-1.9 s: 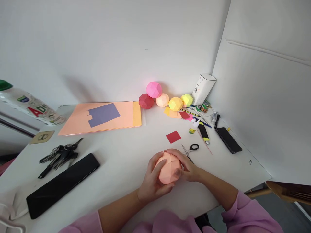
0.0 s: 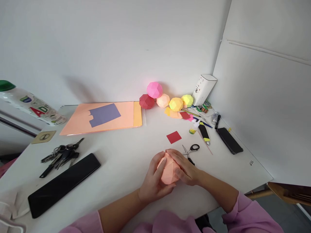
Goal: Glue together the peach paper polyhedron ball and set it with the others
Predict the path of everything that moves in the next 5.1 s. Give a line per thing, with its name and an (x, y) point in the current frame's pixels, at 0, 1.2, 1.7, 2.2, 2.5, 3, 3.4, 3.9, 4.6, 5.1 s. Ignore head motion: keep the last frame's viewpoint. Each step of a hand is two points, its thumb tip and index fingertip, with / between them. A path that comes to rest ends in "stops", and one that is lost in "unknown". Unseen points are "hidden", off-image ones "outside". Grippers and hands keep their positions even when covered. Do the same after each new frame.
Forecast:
left hand: (174, 182)/(167, 159) (165, 176)/(165, 156) (166, 174)/(166, 156) (166, 175)/(166, 157) (165, 175)/(165, 157) (166, 176)/(166, 157) (164, 175)/(165, 158) (166, 175)/(167, 157) (173, 184)/(163, 156) (171, 180)/(165, 157)

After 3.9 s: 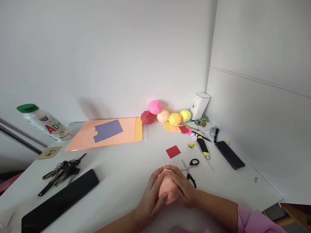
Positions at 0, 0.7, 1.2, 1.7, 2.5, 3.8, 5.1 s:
left hand: (164, 194)/(165, 173) (171, 204)/(161, 172) (170, 199)/(163, 173) stops

